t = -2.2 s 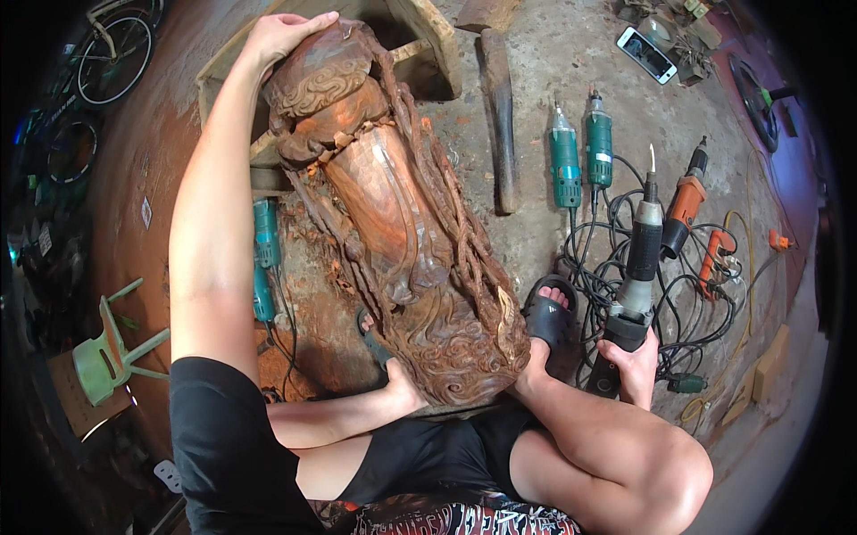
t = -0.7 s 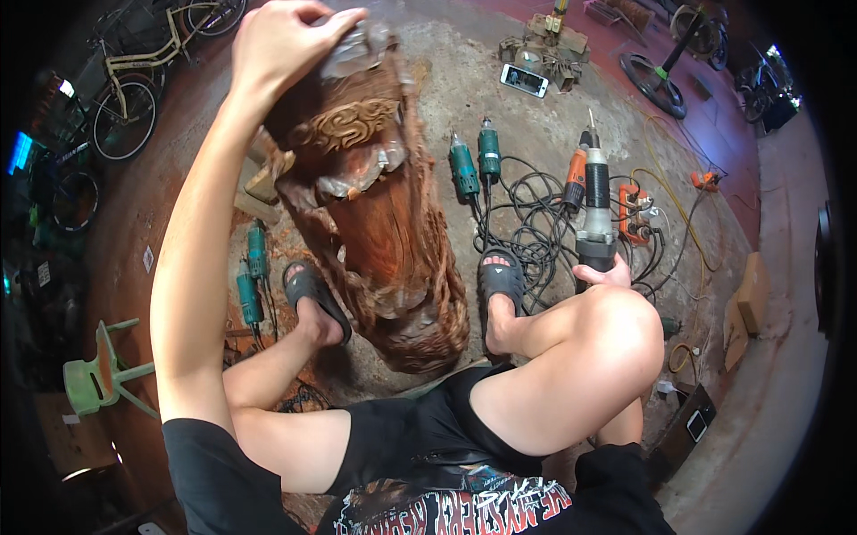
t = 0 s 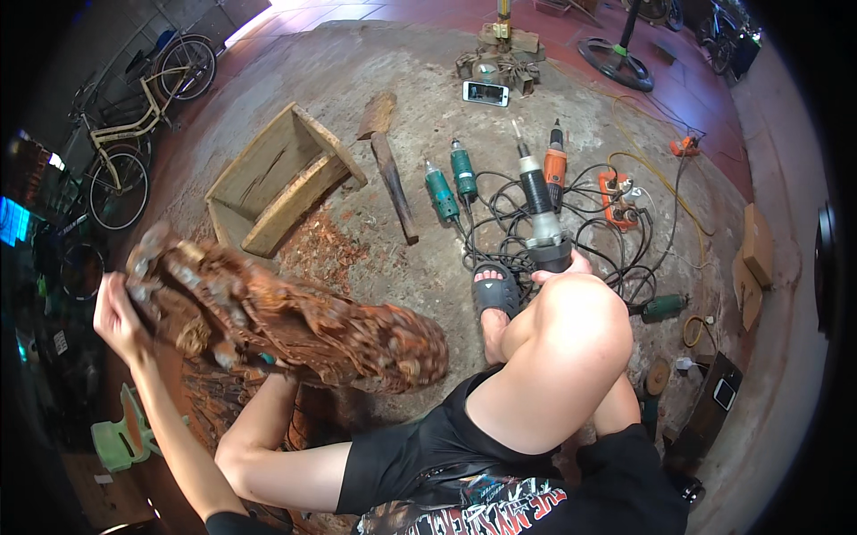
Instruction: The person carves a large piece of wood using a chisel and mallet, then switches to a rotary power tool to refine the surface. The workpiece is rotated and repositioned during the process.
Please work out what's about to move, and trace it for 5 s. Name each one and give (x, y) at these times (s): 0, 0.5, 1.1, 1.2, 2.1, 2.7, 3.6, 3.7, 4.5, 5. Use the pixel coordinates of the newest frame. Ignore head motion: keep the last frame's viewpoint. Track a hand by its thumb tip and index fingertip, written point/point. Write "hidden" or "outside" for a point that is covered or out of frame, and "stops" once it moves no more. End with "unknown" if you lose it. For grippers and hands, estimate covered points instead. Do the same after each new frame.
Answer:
carved wooden statue: (297, 318) (275, 347) (307, 391) (309, 385) (327, 388) (349, 405) (338, 411) (336, 410) stops
large black and silver die grinder: (546, 230) (511, 227) (475, 186) (471, 183) (462, 174) (529, 115) (402, 286) (401, 288) (409, 299) (408, 297)
left hand: (110, 280)/(120, 281) (129, 350)/(130, 360) (158, 413)/(164, 424) (161, 411)/(167, 422) (193, 449)/(203, 464) (207, 467)/(214, 480) (218, 472)/(224, 481) stops
right hand: (501, 317)/(539, 254) (460, 330)/(511, 276) (449, 331)/(458, 295) (450, 330)/(459, 295) (481, 288)/(480, 264) (559, 158)/(546, 128) (412, 346)/(411, 317) (412, 349)/(410, 320) (420, 347)/(421, 326) (418, 346)/(421, 324)

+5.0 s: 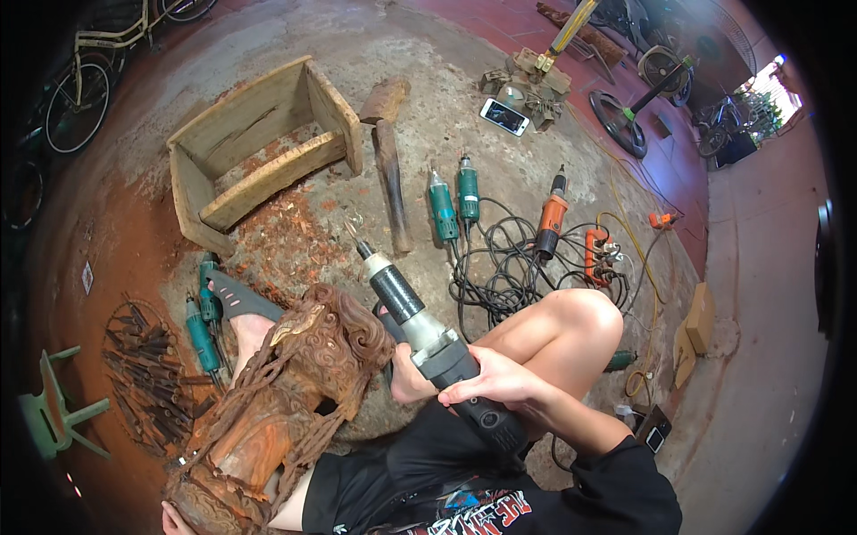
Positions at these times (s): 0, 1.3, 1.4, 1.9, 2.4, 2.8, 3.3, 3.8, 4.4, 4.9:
large black and silver die grinder: (427, 337) (416, 334) (420, 335) (463, 382) (486, 353) (495, 360) (439, 361) (415, 363) (396, 366) (393, 375)
left hand: (163, 497)/(169, 502) (150, 488)/(159, 498) (141, 484)/(145, 496) (440, 364)/(444, 350) (449, 360)/(439, 371) (445, 368)/(435, 381) (416, 356)/(410, 353) (396, 351)/(391, 351) (381, 351)/(377, 354) (380, 356)/(374, 358)
right hand: (443, 398)/(433, 366) (428, 393)/(420, 356) (434, 391)/(424, 358) (511, 435)/(491, 410) (647, 307)/(649, 301) (644, 317)/(654, 326) (635, 393)/(650, 354) (602, 404)/(615, 363) (579, 415)/(598, 374) (578, 433)/(598, 387)

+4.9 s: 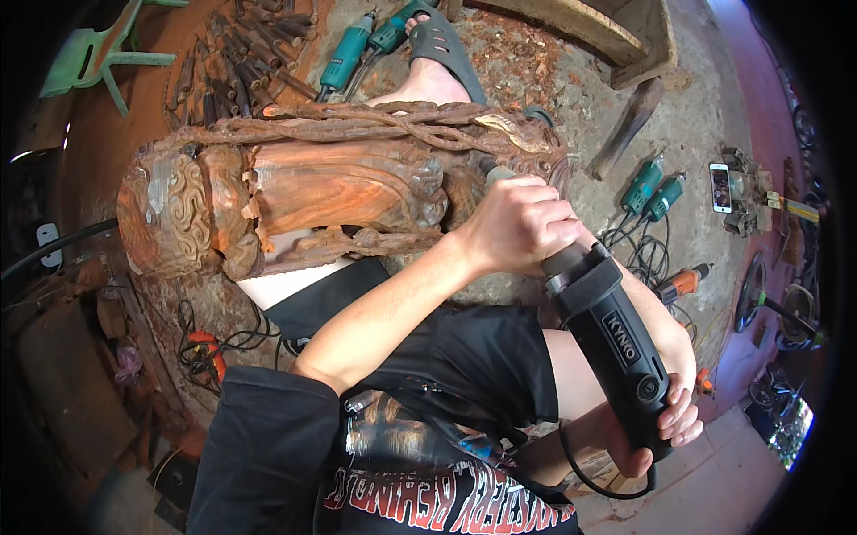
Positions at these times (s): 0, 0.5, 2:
large black and silver die grinder: (568, 265) (569, 266) (556, 298)
left hand: (565, 236)/(561, 231) (566, 237)/(560, 233) (564, 251)/(552, 254)
right hand: (639, 464)/(674, 442) (640, 468)/(672, 450) (635, 515)/(652, 495)

